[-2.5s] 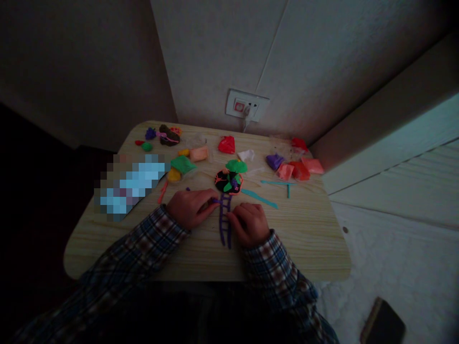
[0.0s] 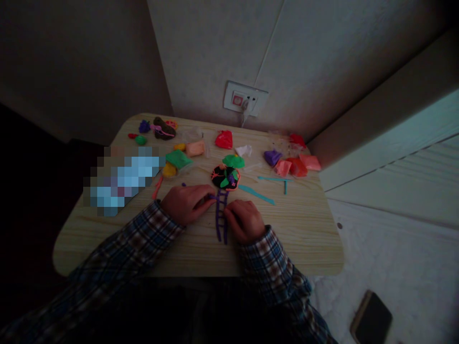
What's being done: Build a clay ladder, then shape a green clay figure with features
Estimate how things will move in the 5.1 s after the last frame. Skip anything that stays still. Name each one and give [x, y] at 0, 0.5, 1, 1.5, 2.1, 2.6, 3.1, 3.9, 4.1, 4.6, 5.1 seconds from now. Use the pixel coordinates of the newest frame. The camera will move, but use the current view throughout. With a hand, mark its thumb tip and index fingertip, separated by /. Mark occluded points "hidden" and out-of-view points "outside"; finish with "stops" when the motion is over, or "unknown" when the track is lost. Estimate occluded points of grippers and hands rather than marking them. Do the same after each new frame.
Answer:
small purple clay lump: [212, 196] [214, 199] [217, 205] [219, 208] [219, 207] [219, 206] [218, 203] [216, 202] [216, 201] stops
left hand: [215, 200]/[213, 198] [216, 203]/[215, 199] [219, 209]/[221, 205] [221, 211]/[219, 206] [221, 211]/[220, 205] [220, 209]/[221, 203] [219, 207]/[218, 202] [219, 206]/[217, 201] [219, 206]/[217, 201] [218, 204]/[216, 200] [217, 203]/[214, 199]
right hand: [225, 210]/[224, 216] [217, 218]/[219, 218] [220, 217]/[221, 218] [224, 211]/[224, 211] stops

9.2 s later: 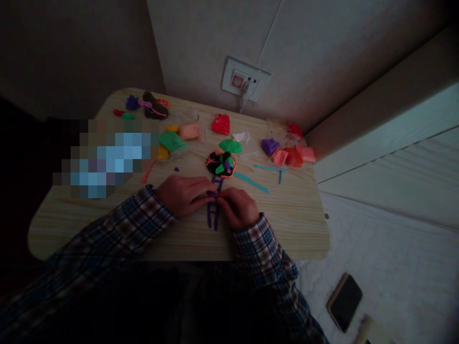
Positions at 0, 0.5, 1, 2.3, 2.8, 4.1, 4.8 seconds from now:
small purple clay lump: [212, 194] [212, 194] [213, 192] [213, 195] [214, 196] [207, 187] [210, 183]
left hand: [215, 198]/[215, 195] [214, 197]/[214, 194] [215, 198]/[214, 193] [216, 200]/[217, 196] [215, 199]/[218, 197] [215, 194]/[208, 187] [208, 187]/[214, 183]
right hand: [218, 198]/[215, 202] [218, 198]/[216, 202] [217, 198]/[214, 201] [218, 199]/[216, 203] [214, 203]/[215, 205] [229, 196]/[224, 205] [226, 196]/[222, 200]

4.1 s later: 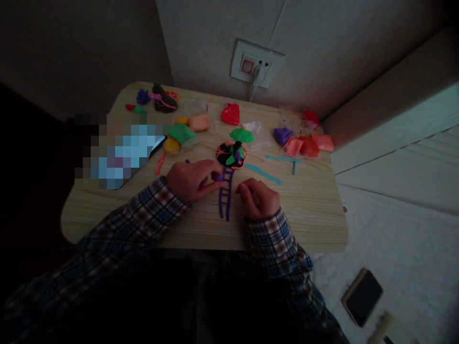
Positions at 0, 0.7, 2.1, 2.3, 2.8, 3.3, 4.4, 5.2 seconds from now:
left hand: [227, 184]/[220, 177] [220, 177]/[225, 173] [223, 180]/[221, 179] [224, 180]/[224, 178] [223, 177]/[225, 171] [223, 175]/[221, 174] [226, 181]/[221, 176] [228, 183]/[220, 178]

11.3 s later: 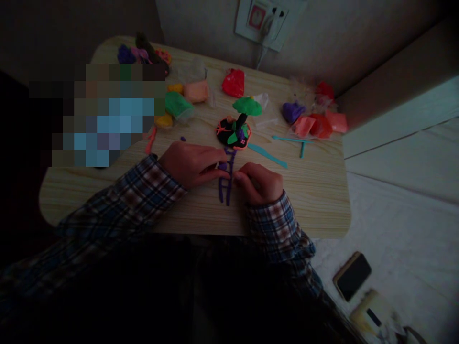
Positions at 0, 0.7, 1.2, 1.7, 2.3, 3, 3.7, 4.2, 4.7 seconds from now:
small purple clay lump: [222, 166] [229, 175] [228, 175] [230, 173] [222, 164] stops
left hand: [229, 175]/[226, 162] [237, 187]/[228, 172] [235, 184]/[229, 171] [233, 177]/[232, 168] [230, 170]/[225, 168] [228, 171]/[223, 165] stops
right hand: [233, 172]/[235, 185] [228, 178]/[231, 187] [229, 176]/[228, 185] [234, 176]/[230, 184] [239, 171]/[231, 176] stops

